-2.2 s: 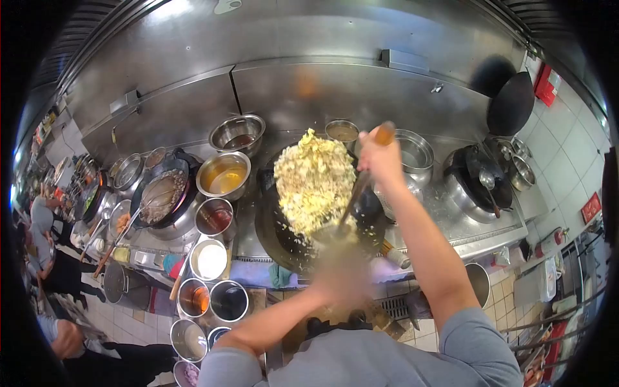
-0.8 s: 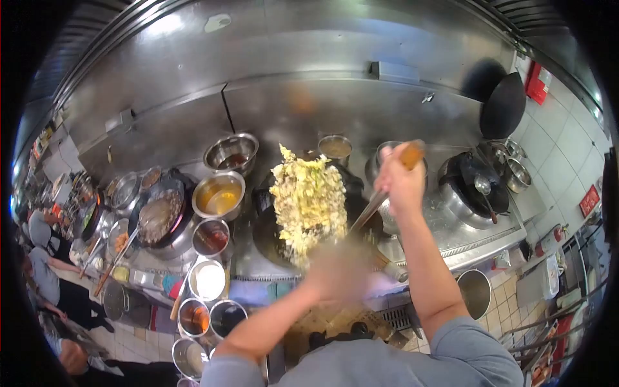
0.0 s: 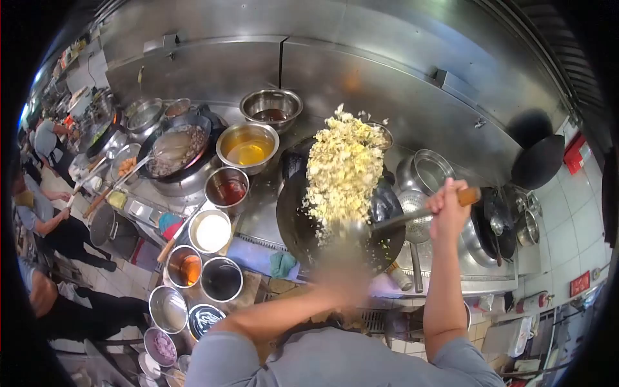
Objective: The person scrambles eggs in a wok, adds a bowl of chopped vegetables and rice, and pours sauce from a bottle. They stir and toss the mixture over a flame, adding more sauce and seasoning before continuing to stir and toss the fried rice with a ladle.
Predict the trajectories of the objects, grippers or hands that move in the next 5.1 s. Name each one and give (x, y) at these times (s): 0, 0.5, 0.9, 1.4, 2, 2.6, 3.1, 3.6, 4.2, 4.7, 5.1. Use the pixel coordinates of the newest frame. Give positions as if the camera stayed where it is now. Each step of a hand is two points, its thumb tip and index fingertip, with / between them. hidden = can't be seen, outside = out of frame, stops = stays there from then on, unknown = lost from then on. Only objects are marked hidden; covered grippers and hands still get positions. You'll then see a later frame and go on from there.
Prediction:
black wok with fried rice: (339, 215) (341, 189) (341, 172) (347, 169) (344, 171) (349, 169) (350, 173) (349, 172) (350, 177) (350, 175) (347, 172)
long metal ladle with wooden handle: (404, 219) (401, 157) (384, 158) (371, 157) (369, 150) (381, 145) (370, 144) (409, 154) (407, 174) (400, 162) (374, 158)
left hand: (372, 278)/(357, 274) (371, 253)/(358, 252) (364, 231)/(353, 224) (373, 231)/(360, 227) (357, 233)/(345, 230) (360, 231)/(348, 227) (358, 231)/(347, 226) (350, 233)/(341, 227) stops
right hand: (453, 180)/(453, 193) (460, 107)/(458, 122) (414, 110)/(415, 120) (389, 118)/(393, 127) (380, 102)/(382, 113) (393, 97)/(395, 108) (385, 110)/(390, 121) (417, 106)/(419, 118) (414, 136)/(415, 150) (420, 130)/(420, 142) (385, 123)/(390, 137)

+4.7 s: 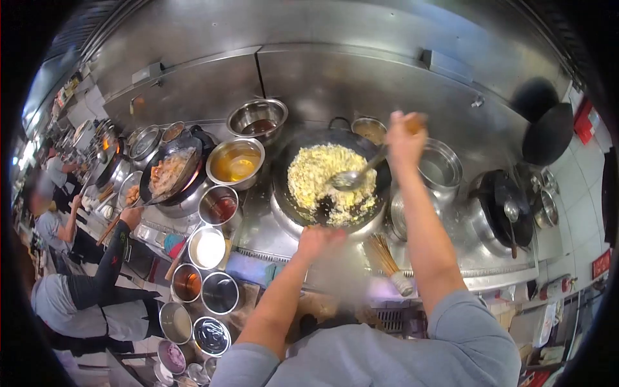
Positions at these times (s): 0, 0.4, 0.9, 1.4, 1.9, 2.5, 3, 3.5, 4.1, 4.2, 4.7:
black wok with fried rice: (332, 180) (330, 177) (331, 177) (332, 181) (332, 181) (320, 223) (321, 214) (319, 202) (328, 198) (330, 212) (330, 200)
long metal ladle with wooden handle: (373, 163) (341, 163) (353, 142) (355, 162) (363, 195) (360, 194) (382, 201) (392, 212) (368, 219) (380, 223) (363, 249)
red pot-holder cloth: (336, 233) (336, 234) (335, 235) (335, 236) (340, 237) hidden hidden hidden hidden (349, 290) (347, 280)
left hand: (342, 239)/(329, 238) (342, 240)/(329, 238) (342, 240)/(330, 238) (340, 239)/(329, 238) (344, 241)/(334, 242) (356, 288)/(341, 286) (362, 283)/(344, 283) (370, 268)/(352, 269) (362, 266)/(351, 265) (356, 289)/(346, 285) (355, 274)/(348, 265)
right hand: (392, 122)/(394, 136) (347, 122)/(357, 136) (356, 96)/(360, 106) (357, 128)/(363, 140) (392, 167)/(395, 179) (379, 125)/(387, 139) (395, 133)/(399, 149) (413, 155)/(418, 173) (393, 186)/(395, 197) (401, 194)/(404, 207) (372, 269)/(374, 263)

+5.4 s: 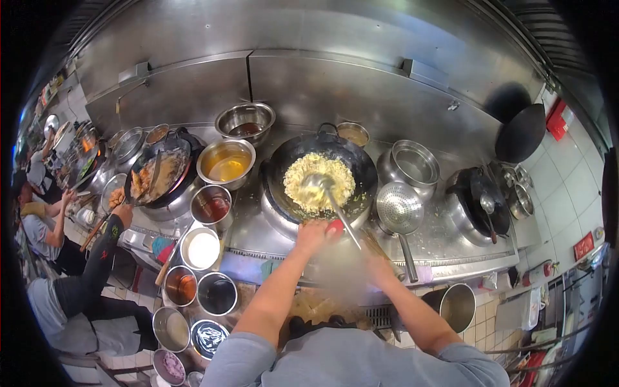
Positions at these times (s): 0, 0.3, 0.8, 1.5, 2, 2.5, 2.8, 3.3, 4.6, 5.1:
black wok with fried rice: (321, 180) (323, 178) (323, 178) (326, 202) (325, 207) (327, 186) (325, 185) (324, 176) (328, 198) (330, 208)
long metal ladle with wooden handle: (341, 217) (339, 185) (377, 219) (397, 245) (363, 222) (366, 225) (374, 245) (343, 212) (360, 208) (403, 250)
red pot-holder cloth: (335, 227) (334, 229) (333, 228) hidden hidden (346, 239) hidden hidden hidden hidden
left hand: (334, 230)/(326, 227) (336, 230)/(327, 229) (332, 230)/(325, 228) (354, 247)/(339, 249) (358, 265)/(344, 267) (351, 247)/(339, 247) (349, 239)/(333, 241) (330, 231)/(319, 230) (359, 264)/(348, 263) (370, 247)/(351, 247)
right hand: (366, 255)/(366, 237) (372, 218)/(364, 200) (396, 249)/(394, 231) (447, 292)/(435, 263) (393, 263)/(385, 244) (396, 261)/(387, 243) (403, 285)/(401, 262) (368, 243)/(366, 231) (392, 248)/(383, 233) (444, 274)/(429, 261)

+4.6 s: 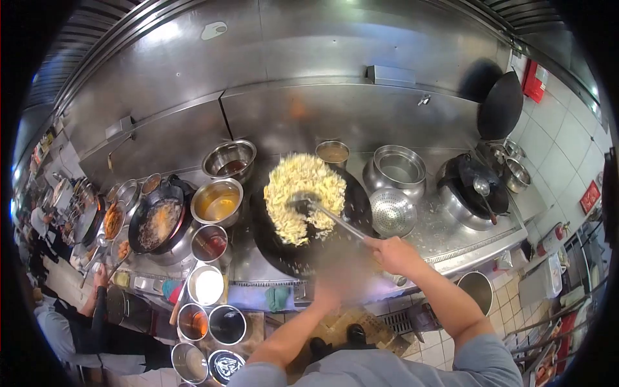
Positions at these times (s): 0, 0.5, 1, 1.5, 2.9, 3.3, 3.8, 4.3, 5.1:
black wok with fried rice: (311, 219) (309, 228) (300, 204) (302, 201) (307, 212) (306, 216) (300, 206) (307, 193) (308, 193)
long metal ladle with wooden handle: (340, 223) (385, 255) (367, 251) (326, 235) (345, 235) (359, 241) (338, 238) (338, 154) (318, 161)
left hand: (353, 275)/(343, 277) (355, 257)/(337, 261) (332, 250)/(323, 251) (321, 249)/(313, 250) (351, 261)/(338, 267) (352, 253)/(338, 255) (338, 246)/(326, 248) (342, 241)/(329, 238) (341, 242)/(328, 241)
right hand: (379, 254)/(368, 241) (432, 270)/(414, 260) (411, 278)/(404, 260) (371, 267)/(366, 253) (388, 265)/(376, 250) (402, 258)/(386, 247) (362, 227)/(356, 224) (343, 111)/(346, 123) (307, 118)/(314, 128)

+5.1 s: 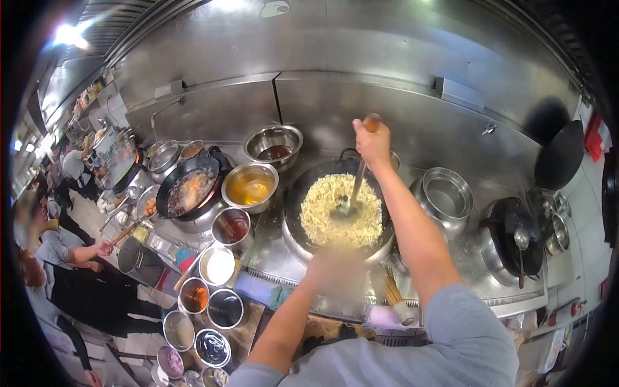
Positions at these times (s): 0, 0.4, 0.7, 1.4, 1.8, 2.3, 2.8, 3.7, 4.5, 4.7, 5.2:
long metal ladle with wooden handle: (359, 177) (367, 172) (350, 181) (380, 204) (358, 233) (359, 188) (365, 193) (365, 178) (363, 210) (355, 231) (370, 221)
left hand: (360, 270)/(347, 262) (357, 268)/(344, 263) (355, 272)/(342, 267) (348, 267)/(337, 264) (347, 268)/(336, 264) (347, 268)/(337, 263) (350, 269)/(339, 265) (345, 265)/(334, 262) (344, 265)/(332, 263) (342, 267)/(332, 264) (346, 270)/(337, 270)
right hand: (357, 127)/(363, 140) (370, 120)/(374, 132) (357, 129)/(363, 139) (388, 173)/(393, 191) (379, 209)/(384, 223) (368, 147)/(375, 162) (390, 141)/(396, 153) (366, 122)/(373, 134) (385, 181)/(390, 196) (376, 199)/(380, 215) (404, 166)/(408, 179)

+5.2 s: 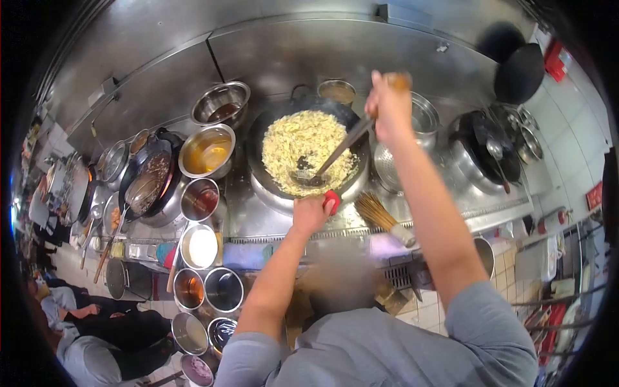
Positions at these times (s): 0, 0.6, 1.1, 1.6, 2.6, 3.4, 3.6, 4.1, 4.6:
black wok with fried rice: (308, 148) (308, 191) (314, 180) (308, 171) (307, 149) (303, 146) (303, 148) (307, 147) (316, 143)
long metal ladle with wooden handle: (349, 139) (366, 157) (373, 150) (353, 165) (330, 176) (340, 169) (333, 165) (334, 160) (383, 193)
red pot-holder cloth: (332, 201) (341, 207) (351, 213) (351, 201) (332, 193) (323, 203) stops
left hand: (333, 205)/(323, 208) (366, 247)/(346, 247) (357, 219)/(336, 228) (357, 211)/(340, 213) (329, 203)/(322, 199) (321, 203)/(314, 201) stops
right hand: (373, 76)/(381, 87) (367, 70)/(383, 76) (376, 79)/(388, 89) (390, 100)/(401, 110) (348, 192)/(342, 195) (377, 213)/(365, 202) (350, 189)/(349, 181) (355, 187)/(351, 179) (425, 215)/(415, 200)

